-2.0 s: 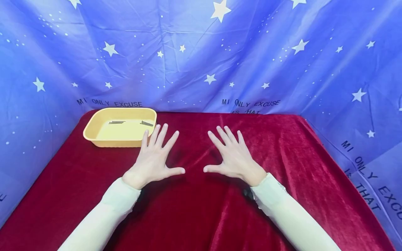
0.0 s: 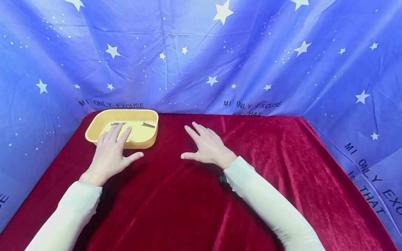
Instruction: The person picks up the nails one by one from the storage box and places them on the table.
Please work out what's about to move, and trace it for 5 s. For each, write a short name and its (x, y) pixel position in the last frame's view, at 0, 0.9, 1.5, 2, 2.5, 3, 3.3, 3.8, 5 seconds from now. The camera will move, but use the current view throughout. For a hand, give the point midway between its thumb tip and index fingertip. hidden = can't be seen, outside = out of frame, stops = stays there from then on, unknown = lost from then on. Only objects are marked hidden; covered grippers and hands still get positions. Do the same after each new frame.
yellow plastic storage box: (122, 129) (122, 129) (122, 129) (122, 129) (123, 129) (123, 128) (123, 129) (123, 129) (134, 129)
left hand: (140, 142) (119, 131) (103, 126) (93, 127) (89, 130) (93, 133) (94, 132) (94, 133) (106, 132)
right hand: (189, 140) (181, 136) (169, 133) (161, 133) (157, 134) (157, 134) (156, 132) (156, 132) (168, 131)

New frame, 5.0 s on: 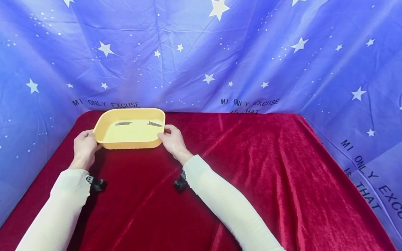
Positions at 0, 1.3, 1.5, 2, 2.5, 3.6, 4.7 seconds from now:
yellow plastic storage box: (129, 129) (144, 130) (145, 130) (149, 130) (153, 130) (163, 129) (176, 129)
left hand: (100, 133) (115, 134) (116, 134) (121, 134) (125, 134) (135, 134) (148, 133)
right hand: (164, 131) (179, 132) (181, 132) (185, 132) (188, 132) (198, 131) (211, 131)

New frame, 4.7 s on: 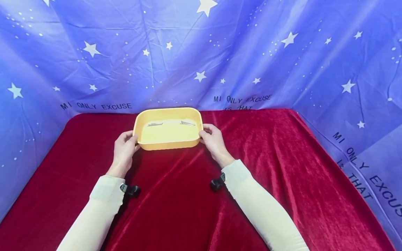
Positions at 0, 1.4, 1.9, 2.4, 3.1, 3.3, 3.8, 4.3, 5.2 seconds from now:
yellow plastic storage box: (168, 129) (179, 129) (183, 129) (187, 129) (192, 129) stops
left hand: (140, 134) (152, 133) (155, 133) (160, 133) (165, 134) stops
right hand: (205, 130) (216, 130) (219, 130) (224, 130) (229, 130) (230, 130) (231, 130) (230, 130) (234, 122)

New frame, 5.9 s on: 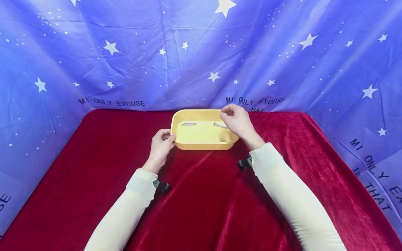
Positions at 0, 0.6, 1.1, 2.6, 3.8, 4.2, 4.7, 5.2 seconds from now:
right hand: (227, 113) (212, 116) (203, 117) (199, 123) (197, 126) (200, 126) (196, 127) (197, 128)

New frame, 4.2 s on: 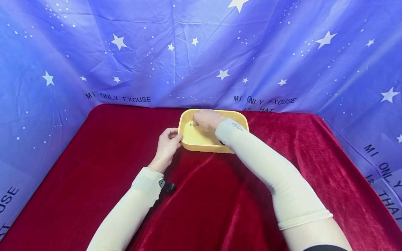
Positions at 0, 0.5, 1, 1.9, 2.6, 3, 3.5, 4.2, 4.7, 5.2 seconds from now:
thin metal nail: hidden hidden (195, 125) (197, 120) (210, 113) (217, 112) (228, 112) (242, 113) (251, 114) (259, 113)
right hand: (207, 125) (203, 126) (204, 126) (206, 120) (220, 113) (229, 112) (240, 113) (254, 115) (264, 116) (272, 117)

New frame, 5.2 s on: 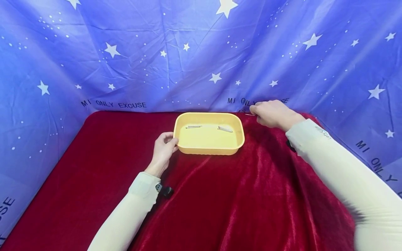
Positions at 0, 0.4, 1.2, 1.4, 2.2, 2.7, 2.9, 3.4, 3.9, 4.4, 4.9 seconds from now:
thin metal nail: (251, 114) (256, 116) (254, 125) (254, 127) (253, 130) stops
right hand: (265, 117) (268, 118) (267, 127) (267, 129) (264, 132) (265, 133) (264, 133) (264, 133) (262, 130) (259, 126) (256, 121)

